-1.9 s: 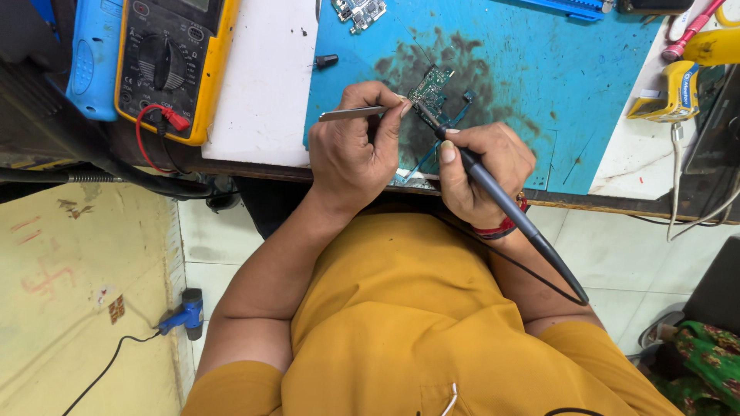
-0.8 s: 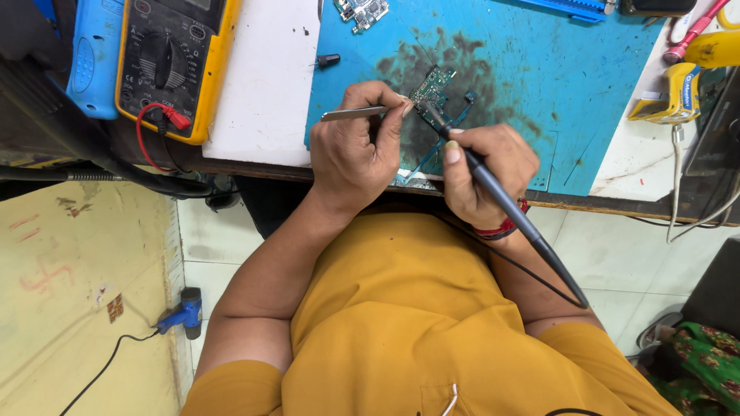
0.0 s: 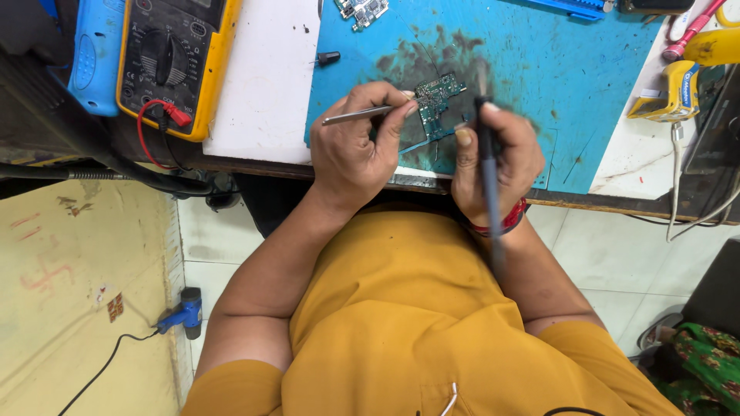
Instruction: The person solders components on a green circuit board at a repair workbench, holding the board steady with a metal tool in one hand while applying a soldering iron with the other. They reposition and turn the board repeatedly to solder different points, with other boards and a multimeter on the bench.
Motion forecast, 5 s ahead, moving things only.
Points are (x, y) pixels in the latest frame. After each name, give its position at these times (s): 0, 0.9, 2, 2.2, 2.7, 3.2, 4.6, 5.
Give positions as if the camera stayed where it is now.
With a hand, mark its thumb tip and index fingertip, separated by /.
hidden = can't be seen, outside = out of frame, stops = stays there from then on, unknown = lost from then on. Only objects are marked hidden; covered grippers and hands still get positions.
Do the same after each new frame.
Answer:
dark grey soldering iron: (488, 168) (499, 182) (498, 180) stops
right hand: (456, 128)/(487, 109) (450, 134)/(460, 128) stops

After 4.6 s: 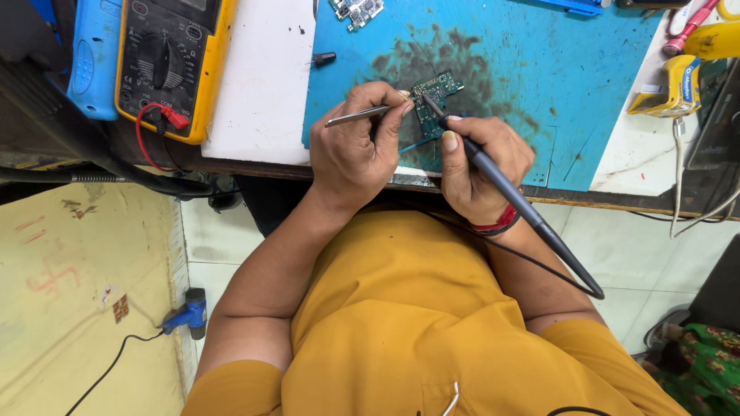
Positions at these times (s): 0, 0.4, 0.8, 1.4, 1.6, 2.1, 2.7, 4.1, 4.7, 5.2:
dark grey soldering iron: (496, 176) (496, 175) (496, 177) (500, 178) (521, 175) stops
right hand: (447, 129)/(455, 123) (448, 130)/(457, 124) (448, 129)/(456, 123) (451, 131)/(457, 125) (465, 127)/(471, 123) (457, 125)/(462, 125) stops

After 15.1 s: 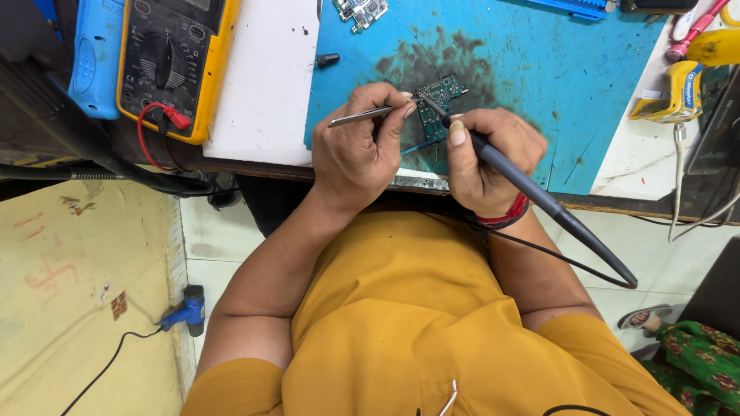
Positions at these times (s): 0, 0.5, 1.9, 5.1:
dark grey soldering iron: (512, 174) (512, 175) (512, 173) (486, 146)
metal tweezers: (370, 113) (370, 113) (368, 111) (356, 41)
green circuit board: (437, 102) (437, 102) (436, 100) (431, 87)
right hand: (455, 120)/(462, 125) (455, 122)/(461, 125) (458, 117)/(466, 123) (463, 107)/(490, 79)

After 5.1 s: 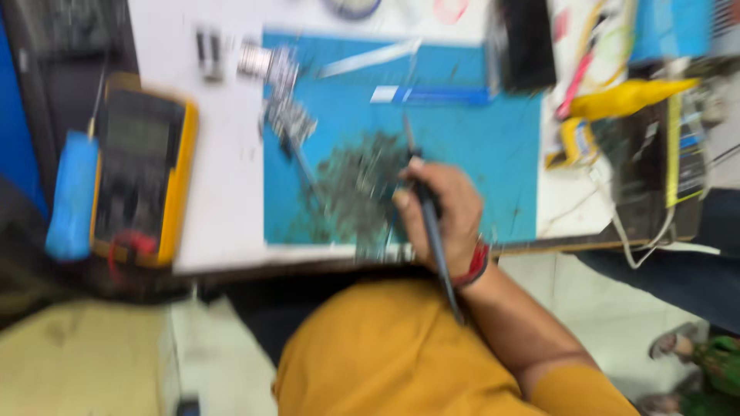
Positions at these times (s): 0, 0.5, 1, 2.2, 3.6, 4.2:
dark grey soldering iron: (430, 220) (408, 215) (412, 212) (434, 264) stops
metal tweezers: (302, 162) (302, 162) (258, 165) (298, 198) stops
green circuit board: (372, 179) (366, 175) (350, 173) stops
right hand: (404, 190)/(418, 166) (386, 197)/(385, 170) (381, 186)/(384, 165) (383, 222)/(389, 216) stops

